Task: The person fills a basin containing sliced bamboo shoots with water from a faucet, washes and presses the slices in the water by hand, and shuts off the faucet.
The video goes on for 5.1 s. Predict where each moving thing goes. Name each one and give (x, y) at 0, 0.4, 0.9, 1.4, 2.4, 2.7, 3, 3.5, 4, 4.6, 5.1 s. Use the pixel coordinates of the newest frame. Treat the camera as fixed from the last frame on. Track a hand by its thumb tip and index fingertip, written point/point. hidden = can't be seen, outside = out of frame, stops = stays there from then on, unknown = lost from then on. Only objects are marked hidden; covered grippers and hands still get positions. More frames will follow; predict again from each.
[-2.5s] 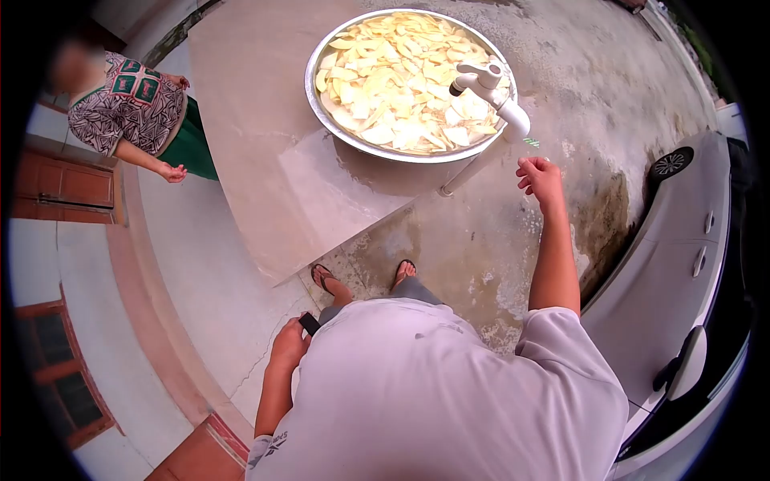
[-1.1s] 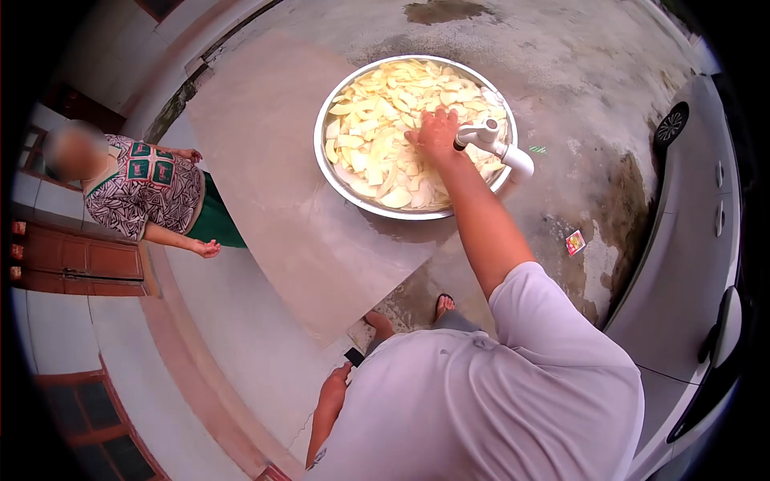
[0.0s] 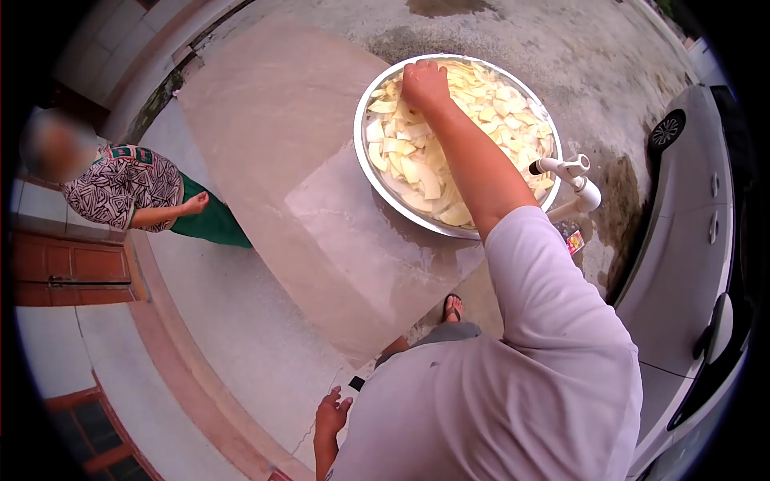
right hand: (399, 83)/(409, 74) (390, 91)/(400, 88) (434, 54)/(456, 51) (420, 68)/(446, 62) (562, 98)/(560, 97) (570, 134)/(560, 127) unknown

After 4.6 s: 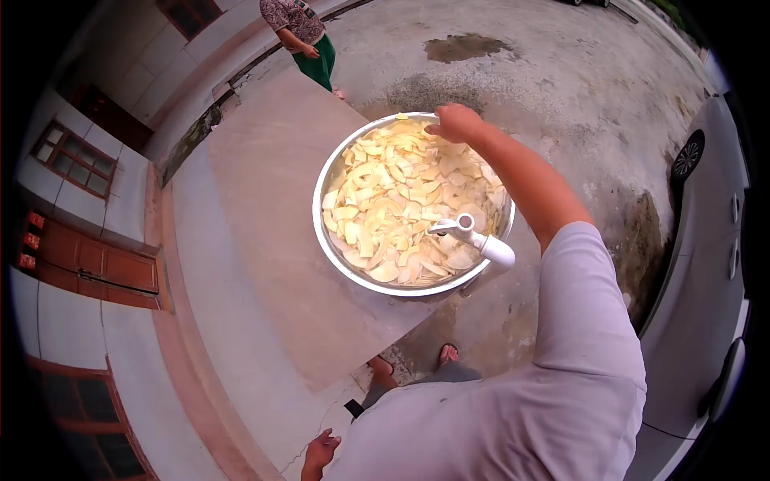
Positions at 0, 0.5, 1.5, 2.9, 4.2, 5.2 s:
left hand: (339, 439)/(329, 430) (343, 454)/(339, 445) (341, 437)/(338, 435) (338, 429)/(334, 424) stops
right hand: (427, 134)/(441, 120) (384, 149)/(393, 138) (363, 161)/(368, 143) (457, 141)/(461, 135) (448, 161)/(467, 159) (384, 155)/(397, 136)

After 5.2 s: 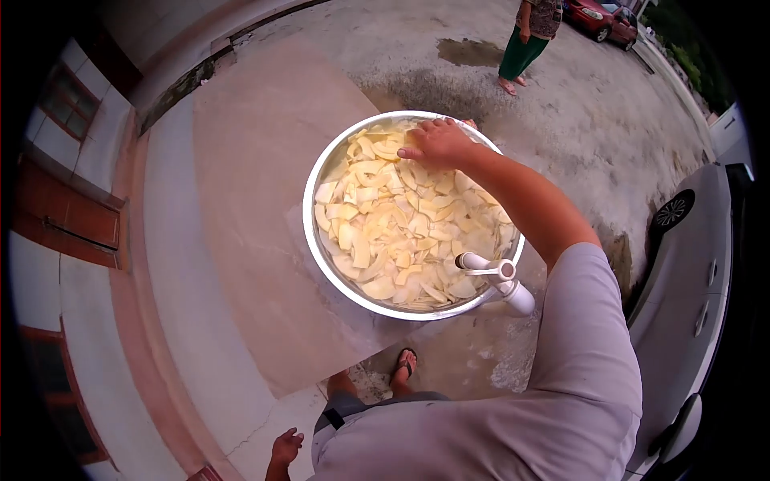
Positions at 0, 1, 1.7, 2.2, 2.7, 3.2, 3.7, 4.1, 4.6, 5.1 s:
sliced bamboo shoots: (409, 214) (412, 213) (414, 208) (414, 208) (414, 208) (414, 208) (409, 205) (415, 206) (422, 210) (427, 212)
left hand: (301, 436)/(296, 430) (301, 429)/(295, 422) (264, 403)/(261, 393) (241, 405)/(241, 394) (216, 373)/(215, 359) (191, 277)/(194, 263) (201, 268)/(207, 258) (191, 284)/(194, 279) (194, 290)/(198, 284) (187, 305)/(189, 301)
right hand: (400, 154)/(416, 135) (446, 167)/(455, 154) (559, 372)/(549, 375) (423, 359)/(432, 347) (435, 309)/(431, 308) (417, 310)/(449, 318) (358, 256)/(384, 243) (336, 207)/(360, 186) (351, 157)/(361, 152) (398, 113)/(422, 112)

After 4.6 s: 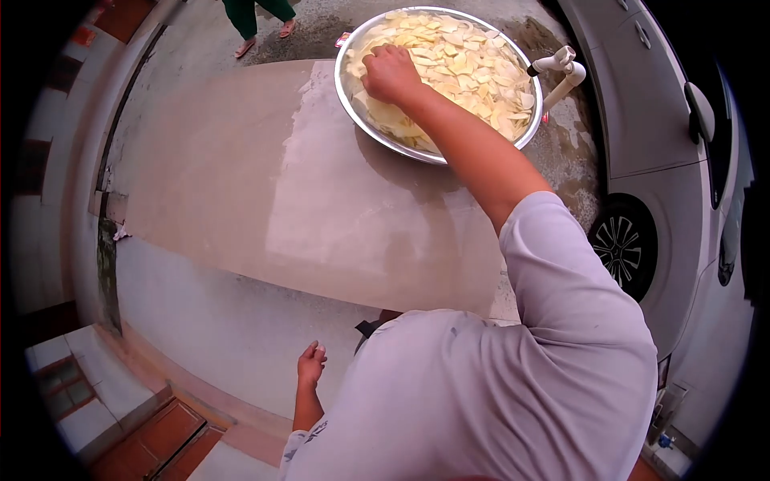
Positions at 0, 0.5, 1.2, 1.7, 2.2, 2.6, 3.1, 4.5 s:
left hand: (323, 348)/(317, 342) (330, 367)/(323, 364) (315, 343)/(310, 341) (332, 353)/(326, 353) (330, 359)/(325, 357) (320, 361)/(314, 359) (315, 368)/(309, 365) (322, 341)/(314, 338)
right hand: (369, 80)/(371, 72) (361, 30)/(376, 18) (384, 10)/outside (389, 28)/(395, 21) (408, 42)/(415, 36) (390, 24)/(406, 16) (360, 73)/(370, 62) (485, 75)/(495, 77)

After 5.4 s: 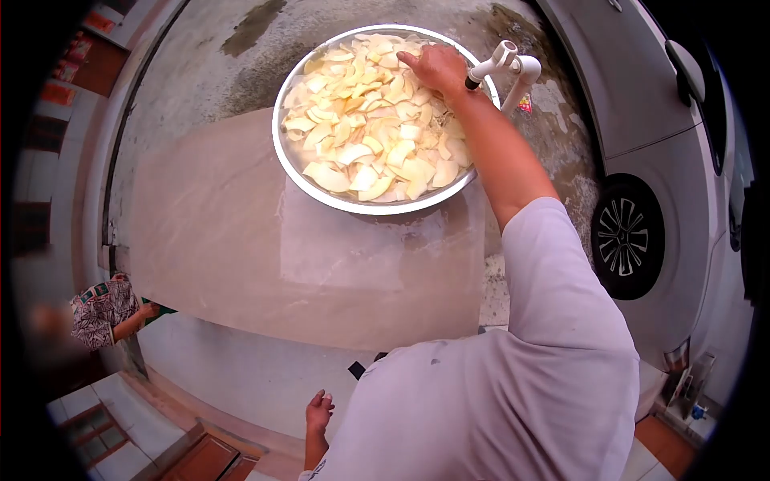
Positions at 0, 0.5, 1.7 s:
right hand: (399, 60)/(425, 59) (364, 58)/(388, 56) (339, 165)/(331, 130)

